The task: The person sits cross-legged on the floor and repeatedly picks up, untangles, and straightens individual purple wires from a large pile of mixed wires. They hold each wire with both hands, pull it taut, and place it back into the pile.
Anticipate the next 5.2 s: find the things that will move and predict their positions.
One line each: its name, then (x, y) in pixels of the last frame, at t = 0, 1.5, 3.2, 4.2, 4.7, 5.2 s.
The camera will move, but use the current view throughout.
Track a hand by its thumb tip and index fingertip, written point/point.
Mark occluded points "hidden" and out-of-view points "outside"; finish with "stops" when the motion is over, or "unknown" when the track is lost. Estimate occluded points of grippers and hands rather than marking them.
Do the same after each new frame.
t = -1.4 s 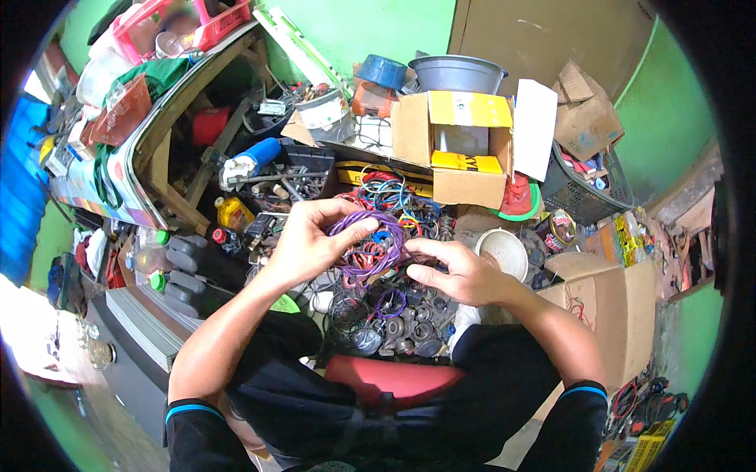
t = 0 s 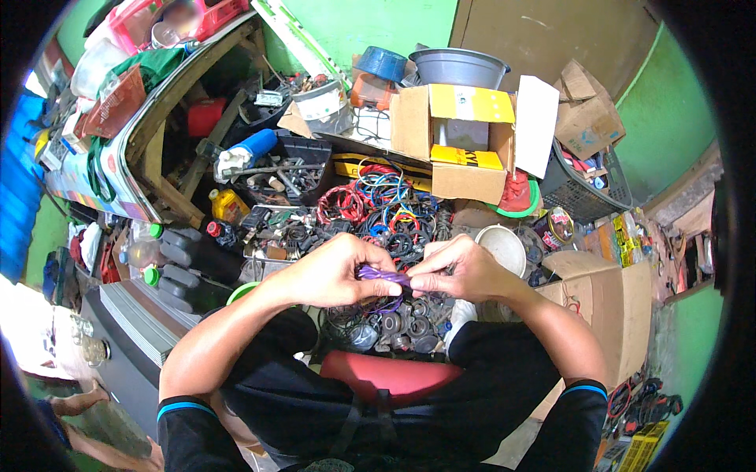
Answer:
large coil of purple wire: (385, 278) (385, 248) (273, 146) (249, 153) (266, 150) (358, 233)
left hand: (394, 294)/(394, 283) (390, 242)/(389, 244) (264, 165)/(255, 159) (239, 158)/(227, 167) (260, 151)/(249, 164) (363, 209)/(349, 225)
right hand: (416, 285)/(410, 280) (442, 229)/(458, 242) (586, 219)/(585, 223) (617, 176)/(633, 156) (590, 195)/(609, 161) (431, 239)/(419, 215)

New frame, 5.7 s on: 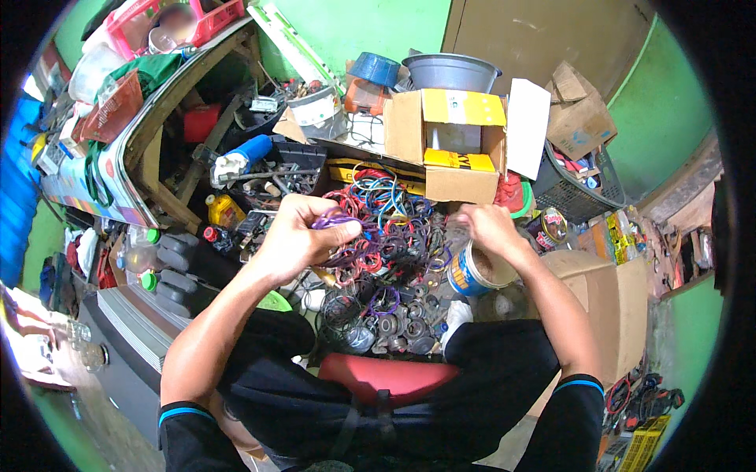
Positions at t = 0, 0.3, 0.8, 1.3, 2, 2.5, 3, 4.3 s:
large coil of purple wire: (343, 234) (316, 215) (367, 249) (388, 259) (372, 236) (381, 219) (398, 236) (354, 214)
left hand: (361, 225)/(343, 241) (305, 189)/(284, 207) (369, 222)/(349, 238) (387, 231)/(367, 248) (370, 211)/(362, 229) (375, 213)/(384, 222) (392, 241)/(396, 252) (361, 220)/(342, 226)
right hand: (471, 222)/(470, 224) (528, 235)/(529, 236) (398, 286)/(371, 268) (399, 301)/(394, 294) (395, 274)/(386, 279) (414, 240)/(409, 230) (412, 243)/(417, 223) (493, 195)/(499, 200)

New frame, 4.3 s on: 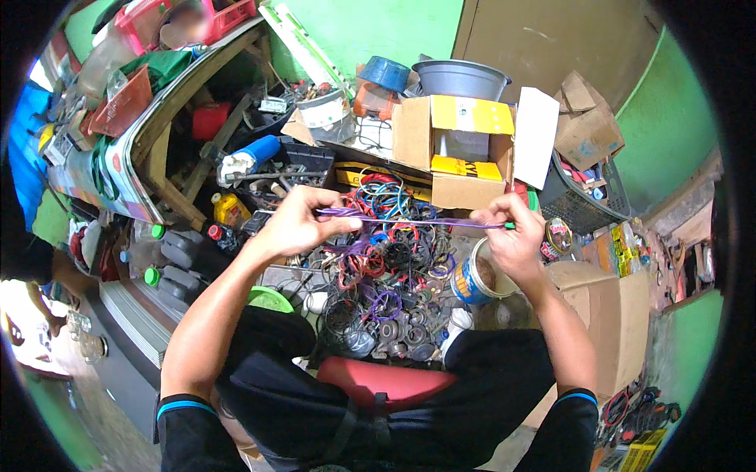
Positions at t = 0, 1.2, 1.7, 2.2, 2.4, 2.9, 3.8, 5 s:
large coil of purple wire: (354, 221) (300, 183) (281, 180) (258, 184) (255, 182) (252, 186) (353, 255) (303, 184)
left hand: (361, 227)/(342, 232) (285, 172)/(274, 171) (260, 153)/(250, 170) (244, 161)/(236, 177) (230, 169)/(227, 176) (223, 161)/(213, 175) (364, 211)/(337, 232) (289, 168)/(296, 175)
right hand: (493, 205)/(499, 210) (602, 181)/(573, 184) (608, 177)/(584, 186) (612, 179)/(595, 186) (616, 192)/(614, 199) (611, 200)/(612, 206) (385, 290)/(377, 286) (618, 246)/(609, 253)

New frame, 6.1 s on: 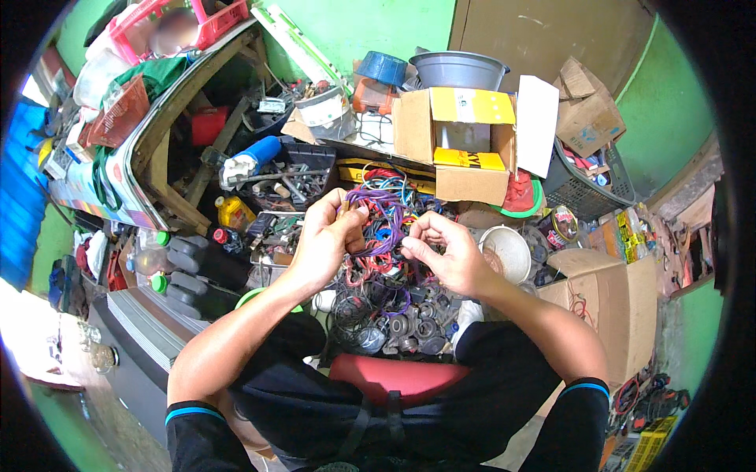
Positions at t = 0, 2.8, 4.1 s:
large coil of purple wire: (378, 224) (329, 195) (289, 180)
left hand: (362, 208)/(355, 213) (296, 154)/(300, 181) (261, 165)/(250, 185)
right hand: (410, 242)/(414, 234) (598, 162)/(574, 187) (597, 173)/(591, 190)

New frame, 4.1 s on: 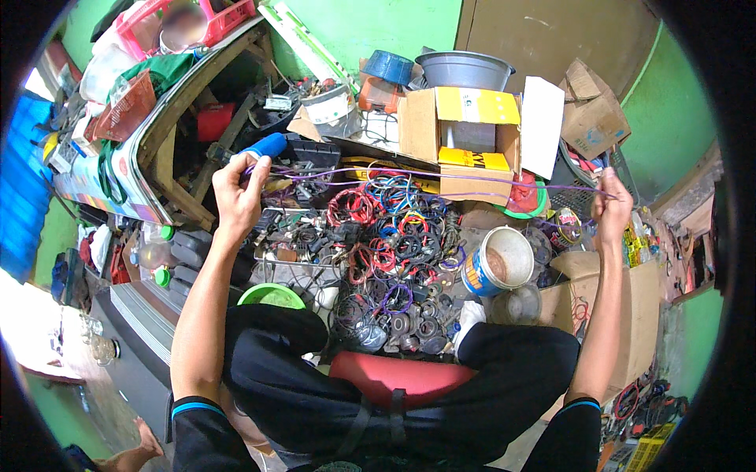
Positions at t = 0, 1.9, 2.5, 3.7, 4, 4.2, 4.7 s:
large coil of purple wire: (295, 176) (292, 200) (293, 198) (375, 231) (384, 216) stops
left hand: (267, 161)/(257, 181) (272, 167)/(256, 187) (271, 163)/(259, 182) (366, 191)/(350, 217) (370, 192)/(363, 209) (381, 203)/(374, 215) (392, 214)/(393, 206)
right hand: (602, 176)/(595, 193) (647, 283)/(641, 287) (586, 180)/(583, 178) (421, 250)/(412, 222) (428, 231)/(424, 227) (432, 231)/(427, 224) (414, 238)/(423, 242)

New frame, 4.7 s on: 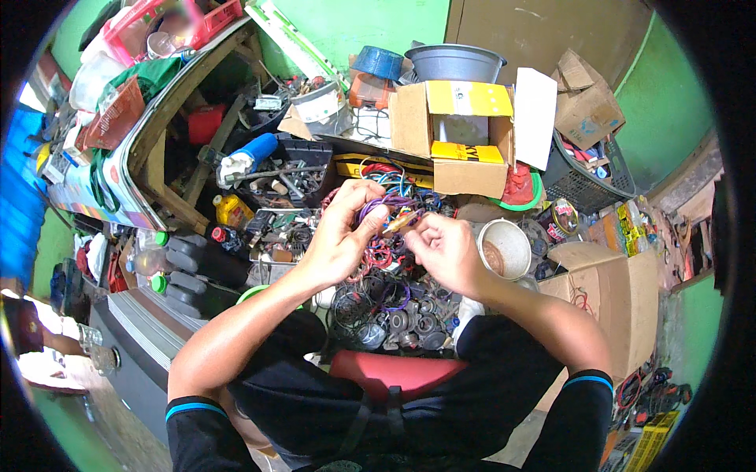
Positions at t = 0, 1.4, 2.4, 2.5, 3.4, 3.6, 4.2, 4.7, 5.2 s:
large coil of purple wire: (380, 217) (405, 226) (353, 204) (325, 190) (265, 189) (250, 179) (238, 189) (237, 183) (261, 187)
left hand: (383, 211)/(385, 203) (384, 203)/(379, 223) (327, 183)/(317, 201) (306, 171)/(296, 189) (251, 174)/(244, 182) (238, 165)/(234, 175) (220, 171)/(217, 183) (214, 160)/(211, 175) (252, 165)/(243, 178)
right hand: (407, 235)/(417, 238) (457, 185)/(464, 197) (545, 159)/(534, 180) (549, 161)/(551, 171) (630, 188)/(632, 200) (642, 193)/(629, 212) (684, 207)/(674, 217) (675, 216)/(676, 232) (548, 271)/(542, 243)

